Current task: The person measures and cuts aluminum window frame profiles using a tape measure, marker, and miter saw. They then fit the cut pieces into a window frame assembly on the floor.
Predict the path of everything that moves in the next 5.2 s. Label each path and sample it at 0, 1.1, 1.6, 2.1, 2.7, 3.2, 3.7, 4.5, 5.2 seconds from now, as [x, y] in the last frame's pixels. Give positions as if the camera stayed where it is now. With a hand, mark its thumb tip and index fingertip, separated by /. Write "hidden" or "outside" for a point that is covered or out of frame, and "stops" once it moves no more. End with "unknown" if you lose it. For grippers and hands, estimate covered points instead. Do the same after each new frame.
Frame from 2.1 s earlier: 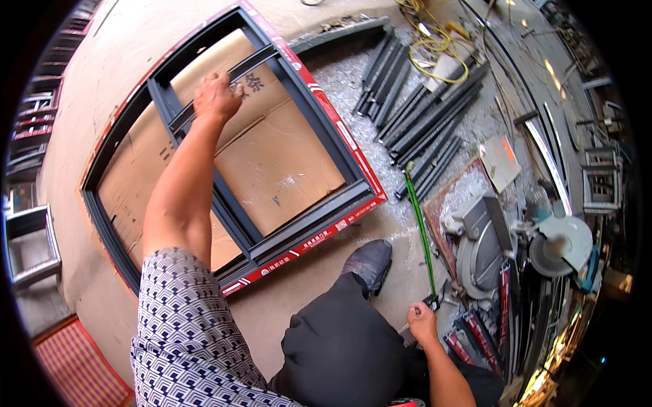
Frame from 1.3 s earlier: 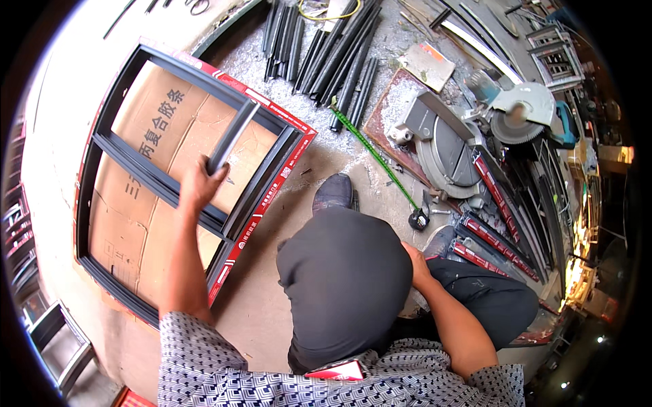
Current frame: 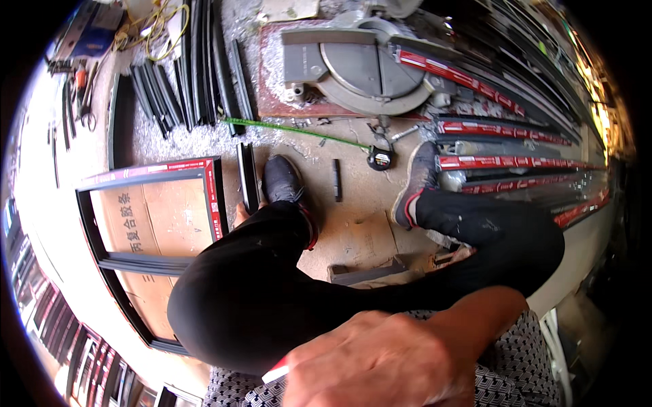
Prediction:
green tape measure: [311, 134] [321, 130] [320, 129] [323, 126] [290, 121] [244, 139] [234, 166] [222, 170] [243, 161]
pair of short aluminum profiles with red film: [248, 180] [252, 161] [252, 161] [247, 155] [242, 167] stops
black marker: [337, 180] [337, 180] [337, 180] [337, 180] [337, 180] [337, 180] [337, 180] [362, 171] hidden
left hand: [256, 203]/[240, 205] [249, 182]/[244, 180] [245, 185]/[237, 179] [253, 179]/[236, 176] [264, 161]/[263, 154] [253, 160]/[261, 164] [240, 168]/[251, 168] [242, 171]/[252, 170] [249, 169]/[258, 169]
right hand: outside [382, 174]/[392, 148] [381, 180]/[386, 157] [392, 185]/[393, 170] [361, 194]/[361, 172] [297, 199]/[303, 176] [345, 183]/[357, 174] [373, 170]/[377, 176] [290, 196]/[294, 169]

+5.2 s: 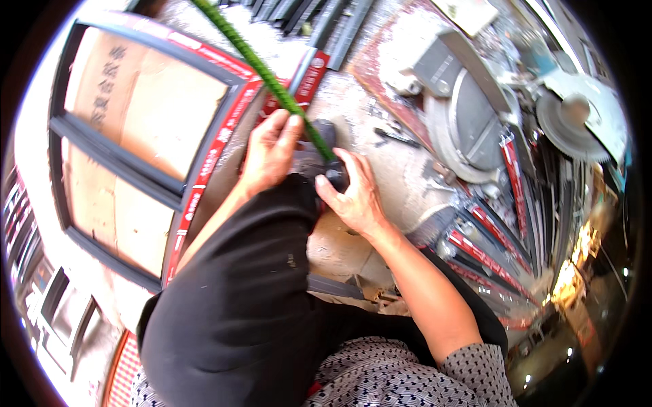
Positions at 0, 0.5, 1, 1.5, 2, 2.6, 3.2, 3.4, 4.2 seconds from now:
green tape measure: [280, 92] [238, 70] [213, 95] [212, 74] [209, 71] [208, 70] [241, 87] [243, 88] [251, 93]
black marker: hidden hidden hidden [366, 199] [361, 196] [357, 197] [355, 192] [355, 191] hidden
left hand: [299, 119]/[307, 125] [273, 102]/[286, 106] [156, 73]/[168, 74] [173, 54]/[183, 53] [172, 52]/[184, 52] [170, 50]/[180, 49] [172, 46]/[179, 49] [173, 43]/[180, 48] [174, 41]/[180, 47]
right hand: [322, 179]/[341, 150] [342, 172]/[344, 146] [400, 206]/[402, 200] [374, 182]/[376, 177] [370, 179]/[372, 175] [366, 177]/[368, 172] [367, 178]/[369, 175] [367, 181]/[370, 179] [370, 188]/[372, 185]

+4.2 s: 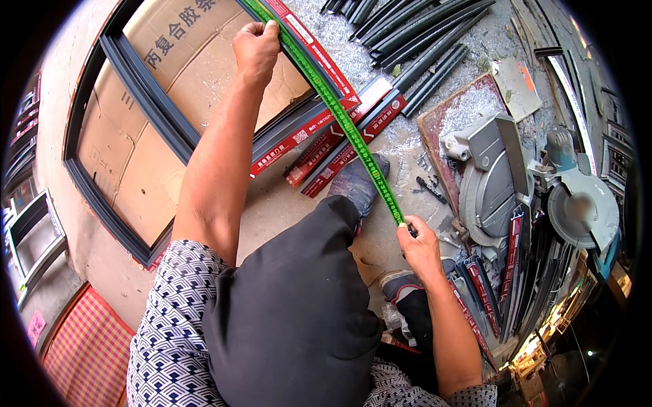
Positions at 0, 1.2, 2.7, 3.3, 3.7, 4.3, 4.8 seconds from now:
green tape measure: [334, 107] [312, 78] stops
right hand: [403, 226]/[402, 225] [415, 255]/[415, 258] [412, 259]/[412, 263] stops

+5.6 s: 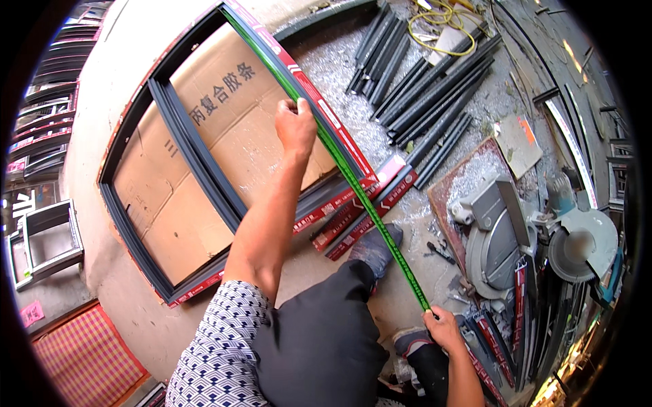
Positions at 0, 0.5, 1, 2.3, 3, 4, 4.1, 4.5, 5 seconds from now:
green tape measure: [341, 165] [357, 186] [364, 195] [381, 209] [384, 205] [391, 200] [389, 201] [382, 200] [381, 202]
black marker: hidden hidden hidden [477, 346] hidden [478, 291] [481, 290] [452, 287] [436, 279]
right hand: [428, 313]/[427, 317] [433, 321]/[433, 326] [438, 330]/[434, 340] [483, 329]/[482, 347] [507, 297]/[520, 324] [497, 267]/[511, 261] [507, 259]/[514, 253] [481, 253]/[479, 245] [457, 256]/[457, 256]

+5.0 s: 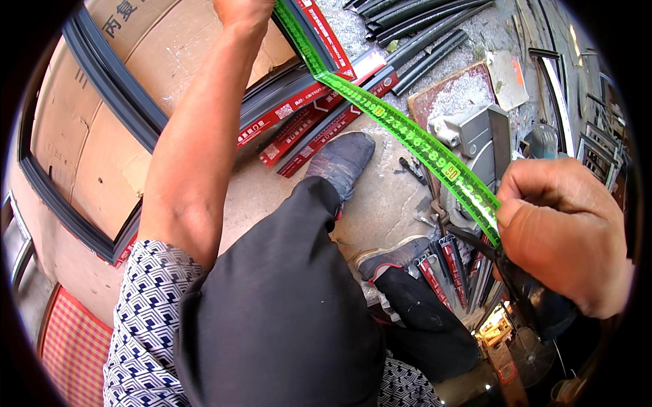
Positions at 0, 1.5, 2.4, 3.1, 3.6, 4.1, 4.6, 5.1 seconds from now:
green tape measure: [375, 107] [375, 111] [374, 112] [377, 113] [374, 109] [374, 110] [376, 113] [348, 97]
right hand: [504, 214]/[504, 214] [499, 225]/[501, 215] [497, 230]/[501, 219] [495, 229]/[499, 220] [499, 222]/[501, 210] [496, 222]/[498, 216] [484, 224]/[496, 234] [460, 241]/[470, 249]

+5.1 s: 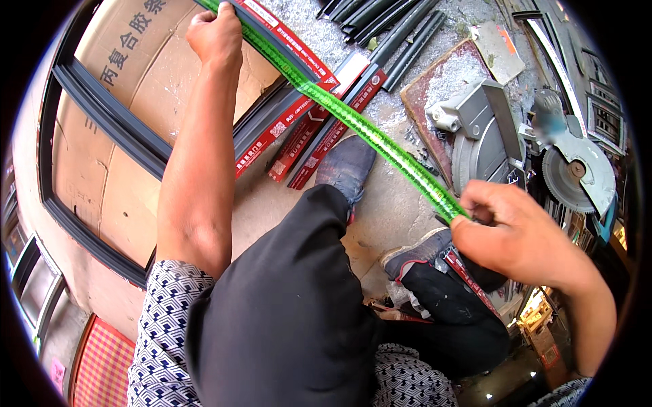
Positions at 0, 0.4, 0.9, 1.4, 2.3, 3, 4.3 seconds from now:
green tape measure: [331, 104] [315, 84] [328, 101] [453, 149] [557, 198] [554, 186] [568, 182]
left hand: [227, 3]/[222, 14] [219, 3]/[213, 13] [200, 3]/[206, 4] outside/[325, 7] unknown
right hand: [462, 227]/[477, 235] [420, 225]/[420, 228] [436, 219]/[432, 220] [488, 246]/[485, 242] [499, 248]/[493, 242] [491, 272]/[490, 247] [509, 255]/[500, 242]

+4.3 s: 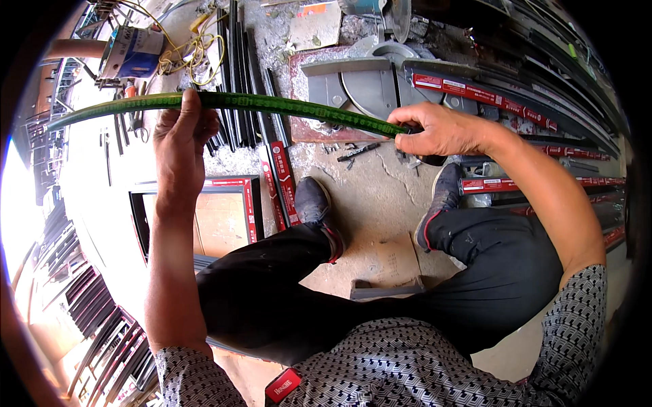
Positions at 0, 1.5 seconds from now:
green tape measure: [255, 103] [338, 167]
left hand: [189, 96]/[198, 103] [256, 161]/[253, 174]
right hand: [400, 144]/[397, 143] [410, 186]/[410, 173]

